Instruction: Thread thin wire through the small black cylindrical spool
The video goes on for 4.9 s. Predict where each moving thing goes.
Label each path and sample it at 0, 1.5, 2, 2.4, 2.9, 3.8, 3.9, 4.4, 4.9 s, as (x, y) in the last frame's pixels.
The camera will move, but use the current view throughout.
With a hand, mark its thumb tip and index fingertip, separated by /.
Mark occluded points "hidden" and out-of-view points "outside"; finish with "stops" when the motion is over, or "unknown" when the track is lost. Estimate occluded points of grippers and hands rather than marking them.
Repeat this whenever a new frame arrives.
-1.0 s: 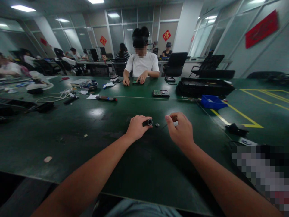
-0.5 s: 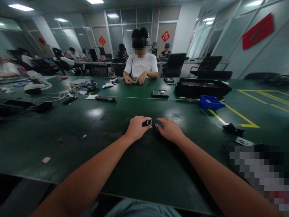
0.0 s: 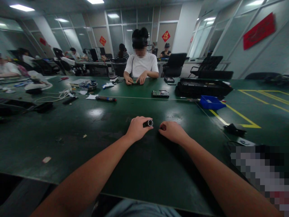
right hand: (160, 130)/(160, 129) (164, 119)/(159, 118) (167, 118)/(164, 115) (165, 118)/(163, 116) (162, 119)/(163, 121) (164, 120)/(162, 117) (165, 118)/(164, 117) (170, 115)/(167, 117) (164, 118)/(164, 120)

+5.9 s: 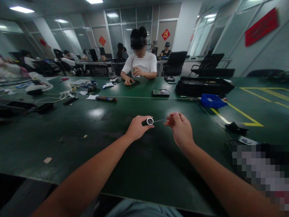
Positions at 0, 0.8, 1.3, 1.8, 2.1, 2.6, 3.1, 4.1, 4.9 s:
thin red-handled screwdriver: (166, 119) (164, 119) (161, 122) (161, 123) (163, 119) (166, 118) (161, 122) (167, 118) (162, 122)
right hand: (175, 112)/(170, 115) (169, 115)/(166, 116) (160, 120)/(167, 128) (162, 122)/(158, 122) (169, 116)/(164, 117) (173, 112)/(169, 115) (161, 119)/(165, 124) (174, 111)/(170, 115) (164, 121)/(161, 119)

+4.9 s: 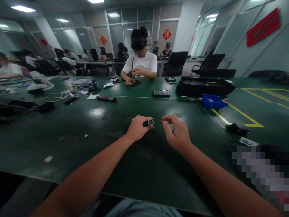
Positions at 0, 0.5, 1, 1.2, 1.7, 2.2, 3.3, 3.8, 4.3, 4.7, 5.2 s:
thin red-handled screwdriver: (162, 122) (165, 119) (166, 118) (162, 121) (162, 122) (167, 120) (163, 121) (164, 122) (165, 119) (167, 118) (162, 121)
right hand: (164, 121)/(162, 119) (172, 112)/(168, 116) (171, 114)/(168, 116) (164, 118)/(164, 120) (165, 119)/(162, 121) (173, 112)/(171, 116) (163, 121)/(162, 119) (166, 119)/(162, 116) (169, 114)/(166, 116) (173, 112)/(169, 115) (163, 117)/(164, 121)

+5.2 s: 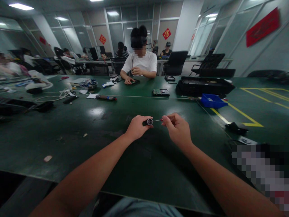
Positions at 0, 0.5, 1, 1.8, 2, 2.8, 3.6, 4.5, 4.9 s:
thin red-handled screwdriver: (162, 120) (161, 122) (161, 122) (168, 118) (167, 117) (163, 120) (166, 118) (168, 117) (166, 120)
right hand: (163, 116)/(164, 120) (160, 122)/(158, 118) (162, 121)/(159, 117) (174, 110)/(171, 115) (173, 112)/(170, 115) (165, 117)/(164, 118) (172, 111)/(169, 115) (173, 114)/(170, 115) (170, 115)/(167, 118)

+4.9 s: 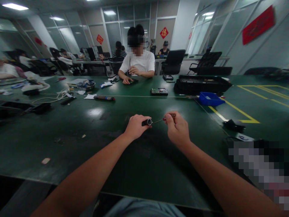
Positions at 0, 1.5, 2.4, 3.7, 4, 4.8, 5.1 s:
right hand: (167, 114)/(165, 117) (149, 136)/(148, 135) (154, 123)/(154, 119) (168, 113)/(165, 110) (166, 114)/(163, 112) (161, 121)/(160, 118) (164, 116)/(162, 113)

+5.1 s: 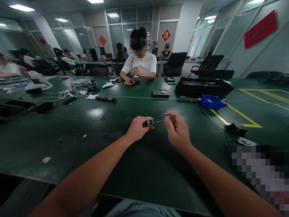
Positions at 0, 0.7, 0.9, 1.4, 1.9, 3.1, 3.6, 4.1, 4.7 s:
thin red-handled screwdriver: (163, 121) (167, 118) (165, 119) (162, 122) (165, 119) (161, 122) (162, 122) (168, 119) (163, 120)
right hand: (165, 118)/(164, 115) (173, 113)/(170, 115) (171, 114)/(168, 116) (164, 121)/(162, 122) (171, 113)/(167, 116) (163, 120)/(162, 122) (165, 118)/(163, 117) (174, 112)/(171, 116) (167, 116)/(165, 118)

